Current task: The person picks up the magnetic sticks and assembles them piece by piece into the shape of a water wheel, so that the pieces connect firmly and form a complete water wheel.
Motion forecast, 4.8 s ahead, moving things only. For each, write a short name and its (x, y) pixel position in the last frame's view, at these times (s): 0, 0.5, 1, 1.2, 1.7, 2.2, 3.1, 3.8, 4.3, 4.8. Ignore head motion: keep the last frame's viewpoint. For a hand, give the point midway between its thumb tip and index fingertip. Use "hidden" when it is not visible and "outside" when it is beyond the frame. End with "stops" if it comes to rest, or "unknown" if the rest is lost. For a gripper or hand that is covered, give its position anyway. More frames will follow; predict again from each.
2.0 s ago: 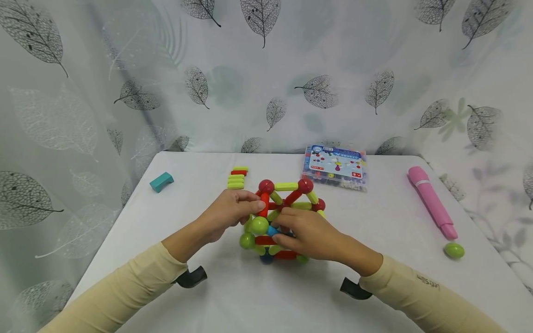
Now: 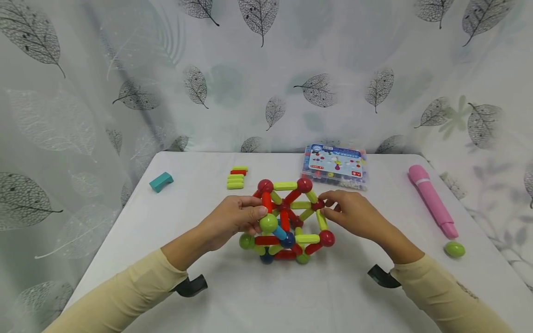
lime green magnetic stick: (235, 186) (235, 186) (235, 186) (235, 186) (235, 186) (235, 186) (239, 187) (240, 183) (275, 184) (305, 223)
left hand: (269, 210) (257, 200) (242, 196) (242, 199) (252, 221) unknown

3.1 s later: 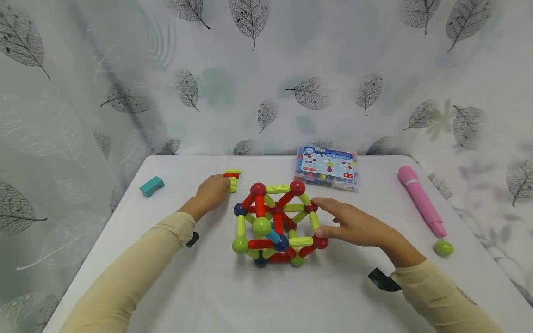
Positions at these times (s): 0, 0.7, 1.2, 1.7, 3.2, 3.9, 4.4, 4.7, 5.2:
lime green magnetic stick: (232, 190) (232, 186) (267, 187) (298, 226) (293, 233) stops
left hand: (229, 191) (235, 190) (269, 193) (299, 230) (289, 222) (250, 218) (250, 223) stops
right hand: (314, 217) (315, 216) (315, 216) (315, 217) (315, 217) (315, 217) (318, 218) (340, 215) (363, 215)

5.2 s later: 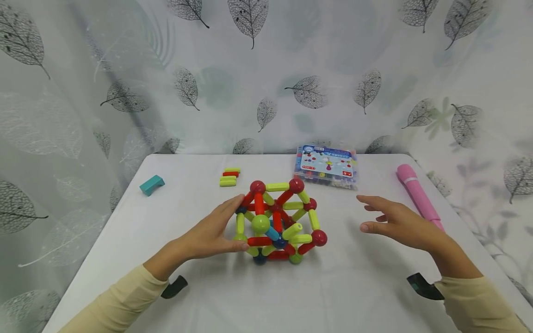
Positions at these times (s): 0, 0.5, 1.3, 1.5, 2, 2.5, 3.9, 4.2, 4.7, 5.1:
green magnetic ball: (442, 245) (442, 245) (442, 245) (442, 245) (442, 245) (437, 242) (305, 221) stops
right hand: (362, 213) (359, 214) (375, 210) (399, 206) unknown

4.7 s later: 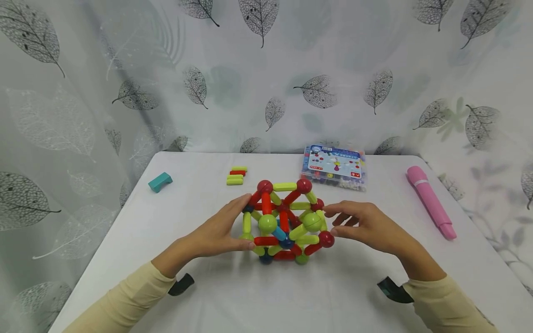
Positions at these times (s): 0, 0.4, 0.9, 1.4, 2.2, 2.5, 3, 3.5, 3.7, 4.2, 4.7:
lime green magnetic stick: (235, 182) (235, 182) (235, 182) (240, 183) (235, 191) (244, 214) (252, 230) (256, 234) stops
left hand: (256, 220) (237, 186) (237, 186) (237, 184) (237, 193) (246, 216) (255, 233) (260, 235) (261, 232) stops
right hand: (328, 223) (328, 231) (329, 233) (330, 238) stops

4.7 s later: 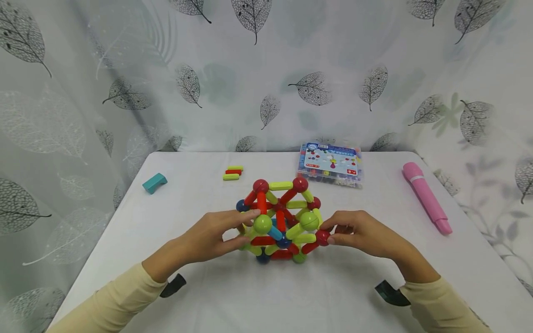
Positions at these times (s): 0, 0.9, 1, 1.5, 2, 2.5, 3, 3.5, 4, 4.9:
lime green magnetic stick: (232, 177) (232, 177) (233, 177) (236, 176) (234, 177) (236, 175) (264, 175) (293, 216) (291, 223) (289, 222)
left hand: (256, 230) (247, 207) (243, 193) (236, 176) (231, 180) (235, 178) (261, 180) (289, 220) (290, 227) (288, 227)
right hand: (325, 237) (326, 236) (326, 236) (327, 237) (326, 237) (326, 234) (323, 226) (323, 231) stops

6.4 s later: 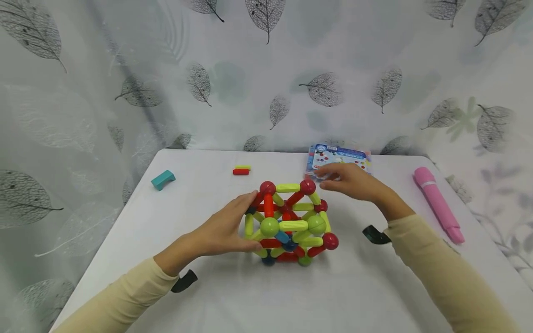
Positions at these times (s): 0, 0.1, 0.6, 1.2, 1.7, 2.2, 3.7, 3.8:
lime green magnetic stick: (242, 167) (242, 167) (242, 167) (242, 167) (245, 167) (250, 167) (329, 223) (330, 226)
right hand: (319, 182) (308, 173) (266, 168) (247, 167) (247, 173) (250, 170) (329, 223) (330, 227)

